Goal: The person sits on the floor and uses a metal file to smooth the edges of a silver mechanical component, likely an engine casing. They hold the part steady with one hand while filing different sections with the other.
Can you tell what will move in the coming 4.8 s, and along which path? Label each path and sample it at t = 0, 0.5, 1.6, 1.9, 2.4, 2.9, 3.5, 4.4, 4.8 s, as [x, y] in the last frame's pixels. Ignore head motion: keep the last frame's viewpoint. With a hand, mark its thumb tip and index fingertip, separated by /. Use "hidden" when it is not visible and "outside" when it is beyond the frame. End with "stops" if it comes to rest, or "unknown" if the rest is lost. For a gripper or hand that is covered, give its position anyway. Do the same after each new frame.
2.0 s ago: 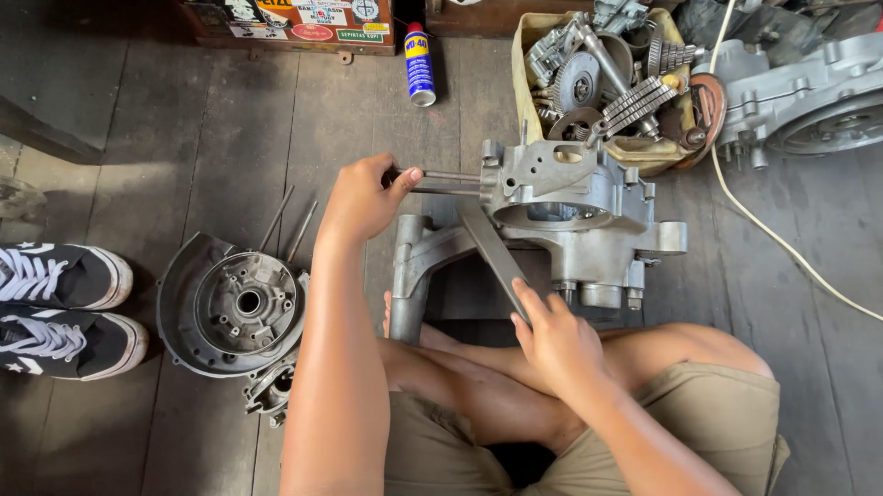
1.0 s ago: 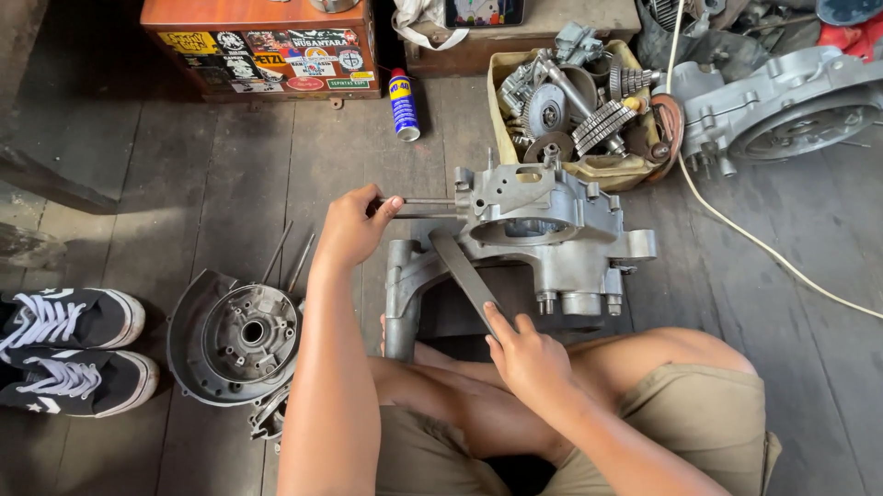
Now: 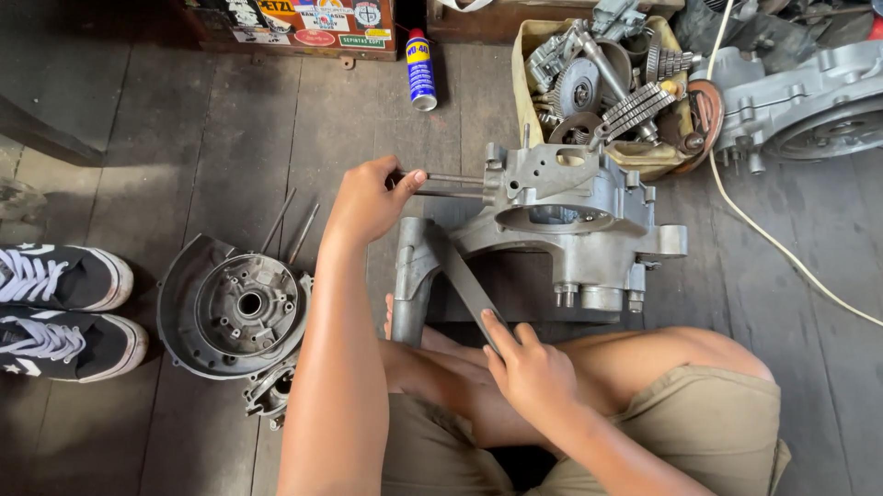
flat metal file: [469, 287] [454, 295] [439, 306] [428, 286] [502, 257] [493, 249] [505, 269] [488, 243] [500, 252]
left hand: [419, 178]/[400, 185] [416, 176]/[399, 183] [415, 177]/[398, 185] [414, 171]/[400, 189] [404, 169]/[407, 183] stops
right hand: [494, 349]/[489, 310] [478, 354]/[473, 315] [472, 368]/[464, 328] [459, 339]/[447, 309] [519, 315]/[514, 281] [510, 308]/[506, 272] [526, 335]/[521, 296] [502, 294]/[498, 259] [516, 307]/[511, 271]

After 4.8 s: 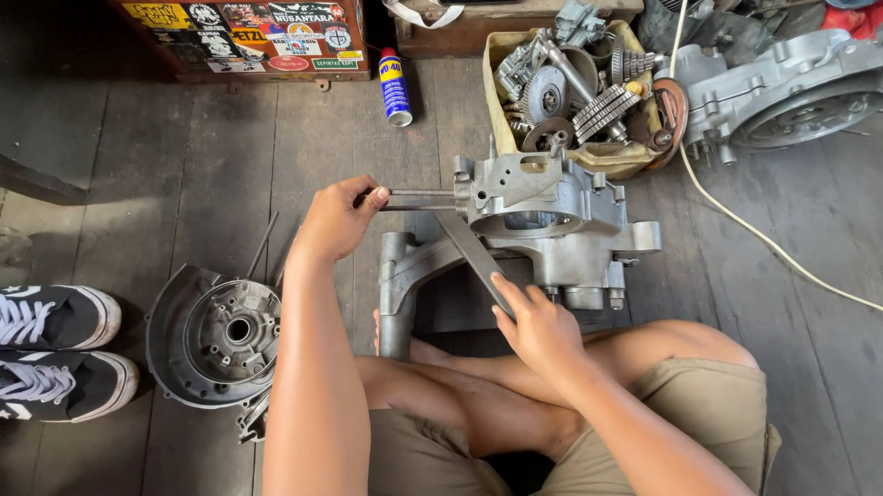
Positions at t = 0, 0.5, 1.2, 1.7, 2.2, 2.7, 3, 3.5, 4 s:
flat metal file: [480, 260] [475, 263] [469, 249] [473, 250] [473, 252] [472, 247] [494, 277] [489, 282] [490, 290]
right hand: [500, 313]/[493, 279] [493, 317]/[487, 284] [487, 300]/[482, 268] [491, 299]/[486, 269] [491, 303]/[486, 272] [491, 294]/[486, 264] [519, 339]/[514, 302] [515, 341]/[505, 302] [520, 353]/[514, 311]

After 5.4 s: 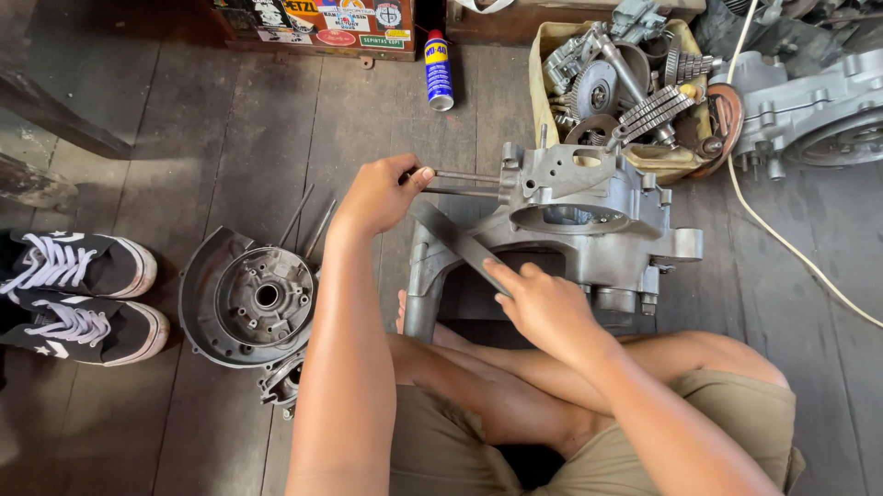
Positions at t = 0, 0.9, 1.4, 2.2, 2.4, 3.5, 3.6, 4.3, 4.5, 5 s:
flat metal file: [472, 252] [450, 239] [440, 236] [471, 287] [467, 285] [498, 276] [469, 307] [509, 255] [483, 279] [457, 302]
left hand: [427, 172]/[421, 185] [396, 176]/[403, 173] [398, 175]/[406, 172] [401, 178]/[408, 171] [402, 174]/[410, 173] [394, 171]/[402, 172] [390, 175]/[398, 169] [409, 163]/[400, 174] [405, 166]/[402, 178] [399, 156]/[399, 187]
right hand: [507, 300]/[491, 268] [487, 272]/[466, 247] [478, 269]/[463, 250] [500, 344]/[488, 301] [500, 342]/[482, 302] [514, 326]/[506, 287] [505, 345]/[488, 312] [528, 305]/[523, 266] [508, 323]/[496, 283] [490, 338]/[468, 303]

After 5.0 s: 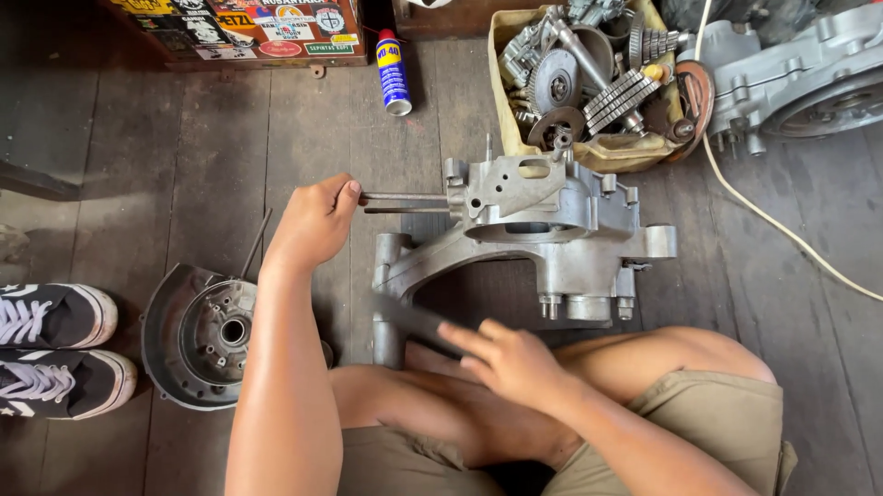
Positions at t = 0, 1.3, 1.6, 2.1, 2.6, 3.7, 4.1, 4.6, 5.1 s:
flat metal file: [430, 328] [474, 277] [477, 276] [466, 294] [469, 284] [563, 283] [562, 285] [538, 267] [531, 230]
left hand: [349, 183]/[355, 214] [360, 186]/[357, 209] [358, 183]/[362, 214] [356, 182]/[360, 213] [355, 181]/[359, 213] [357, 189]/[354, 216] [358, 187]/[355, 214] [358, 184]/[361, 211] [364, 184]/[368, 189]
right hand: [468, 362]/[442, 328] [496, 328]/[489, 284] [499, 333]/[486, 287] [494, 345]/[480, 303] [498, 339]/[481, 300] [598, 350]/[585, 304] [582, 359]/[575, 309] [543, 323]/[546, 278] [525, 251]/[542, 240]

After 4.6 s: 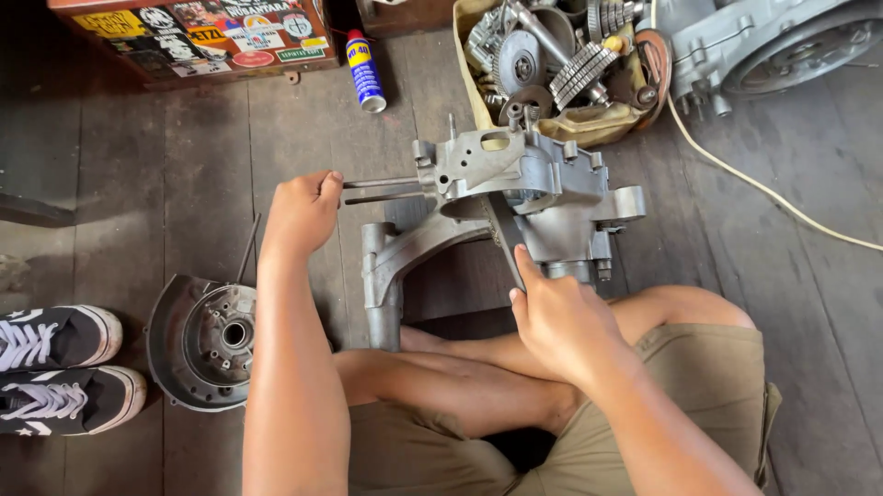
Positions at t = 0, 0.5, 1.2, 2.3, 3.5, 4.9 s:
flat metal file: [510, 241] [502, 207] [483, 246] [481, 242] [489, 240] [511, 253]
left hand: [333, 178]/[339, 205] [338, 177]/[344, 183] [331, 179]/[343, 195] [331, 179]/[332, 217] [334, 178]/[329, 216] [338, 176]/[348, 206]
right hand: [518, 294]/[520, 252] [496, 227]/[515, 217] [469, 260]/[489, 228] [442, 339]/[457, 279] [449, 314]/[473, 289] [466, 349]/[495, 323]

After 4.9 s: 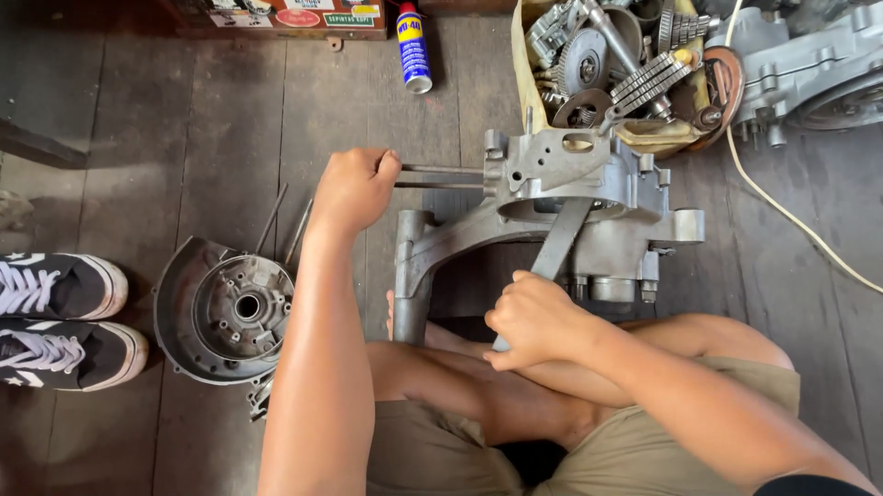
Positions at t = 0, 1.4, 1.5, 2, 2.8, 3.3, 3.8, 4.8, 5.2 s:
flat metal file: [549, 262] [555, 271] [557, 278] [553, 264] [549, 230] [535, 234] [532, 241] [522, 255] [525, 218]
right hand: [490, 354]/[524, 332] [501, 382]/[530, 356] [506, 393]/[534, 364] [484, 354]/[517, 329] [499, 295]/[533, 283] [485, 296]/[513, 281] [476, 303]/[509, 291] [450, 345]/[488, 325] [484, 271]/[511, 262]

